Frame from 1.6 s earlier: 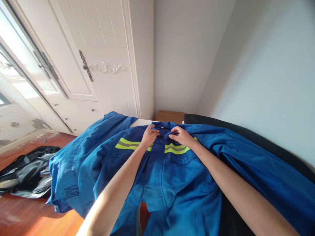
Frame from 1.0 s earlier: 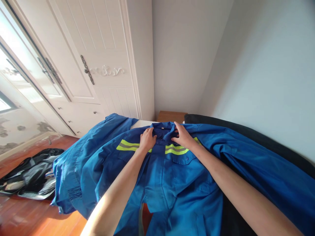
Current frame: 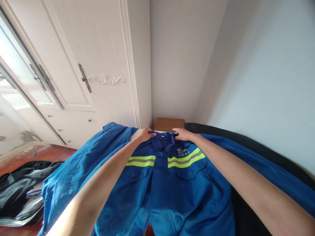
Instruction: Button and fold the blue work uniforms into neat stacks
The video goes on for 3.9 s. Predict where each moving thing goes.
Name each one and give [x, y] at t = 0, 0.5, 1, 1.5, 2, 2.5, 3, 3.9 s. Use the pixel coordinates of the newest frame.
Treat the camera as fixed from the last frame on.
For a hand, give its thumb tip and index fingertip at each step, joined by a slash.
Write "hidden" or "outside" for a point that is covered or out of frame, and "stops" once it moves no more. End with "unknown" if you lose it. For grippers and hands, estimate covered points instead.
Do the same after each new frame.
left hand: [156, 135]/[153, 136] [155, 126]/[154, 131] [151, 133]/[151, 134] [151, 134]/[151, 134] [155, 141]/[154, 135] [154, 148]/[150, 129] [149, 143]/[151, 129] [146, 136]/[148, 135]
right hand: [173, 139]/[171, 131] [171, 135]/[170, 134] [169, 134]/[169, 135] [169, 132]/[171, 135] [168, 134]/[171, 136] [166, 132]/[166, 128] [150, 140]/[152, 131] [151, 149]/[150, 149]

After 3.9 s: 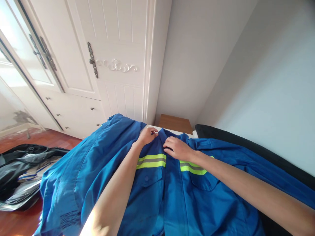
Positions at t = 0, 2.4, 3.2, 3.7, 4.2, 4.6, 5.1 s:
blue work jacket with reflective stripes: [172, 193] [166, 195] [178, 166] [178, 177] [173, 181] [175, 184] [174, 185]
right hand: [165, 148]/[163, 148] outside [289, 79]/[290, 83] [224, 154]/[210, 151] [179, 197]/[167, 199] [190, 176]/[185, 185] [190, 225]/[177, 212]

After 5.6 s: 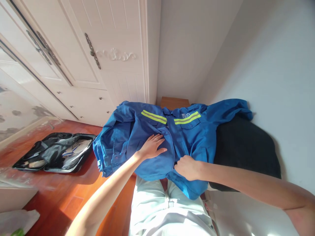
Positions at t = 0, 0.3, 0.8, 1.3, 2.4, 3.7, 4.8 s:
left hand: [166, 150]/[166, 140] [166, 150]/[165, 139] [169, 153]/[169, 143] [160, 131]/[161, 127] unknown
right hand: [183, 173]/[180, 172] [186, 177]/[185, 184] [163, 170]/[163, 173] [179, 121]/[170, 116] [175, 114]/[168, 107] [160, 123]/[160, 118] [161, 114]/[163, 110]

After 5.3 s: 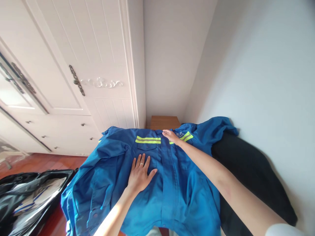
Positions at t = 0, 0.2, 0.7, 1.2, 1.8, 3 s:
blue work jacket with reflective stripes: [169, 172] [168, 172] [168, 171] [171, 173] [174, 181] [174, 189]
left hand: [154, 170]/[149, 157] [154, 170]/[149, 157] [154, 170]/[149, 157] [150, 170]/[148, 158] [124, 197]/[125, 190] outside/[115, 230]
right hand: [162, 133]/[161, 130] [176, 133]/[177, 127] [213, 143]/[213, 137] [189, 190]/[180, 173] [219, 206]/[226, 213] [249, 216]/[248, 213]

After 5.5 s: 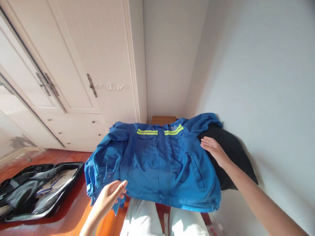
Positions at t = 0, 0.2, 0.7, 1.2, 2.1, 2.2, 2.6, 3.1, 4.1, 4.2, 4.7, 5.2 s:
blue work jacket with reflective stripes: [164, 161] [164, 161] [163, 158] [163, 154] [162, 158] [163, 158] [163, 158] [162, 157] [162, 154] [162, 154] [163, 154] [165, 158]
right hand: [200, 143]/[202, 137] [196, 130]/[200, 124] [184, 129]/[186, 129] [186, 117]/[188, 118] [160, 138]/[160, 141] [160, 137]/[159, 139] [162, 145]/[158, 146] [157, 143]/[156, 145] [207, 180]/[213, 183] [211, 180]/[214, 183] [216, 184]/[221, 192] [228, 185]/[233, 189]

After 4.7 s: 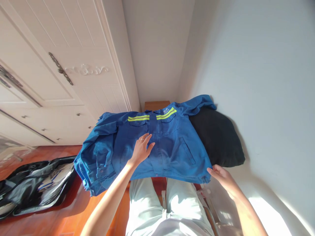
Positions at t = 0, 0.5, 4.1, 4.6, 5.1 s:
left hand: [153, 143]/[151, 135] [153, 143]/[156, 139] [68, 124]/[67, 128] [140, 127]/[146, 118] [138, 140]/[140, 132]
right hand: [207, 167]/[211, 173] [218, 166]/[222, 168] unknown

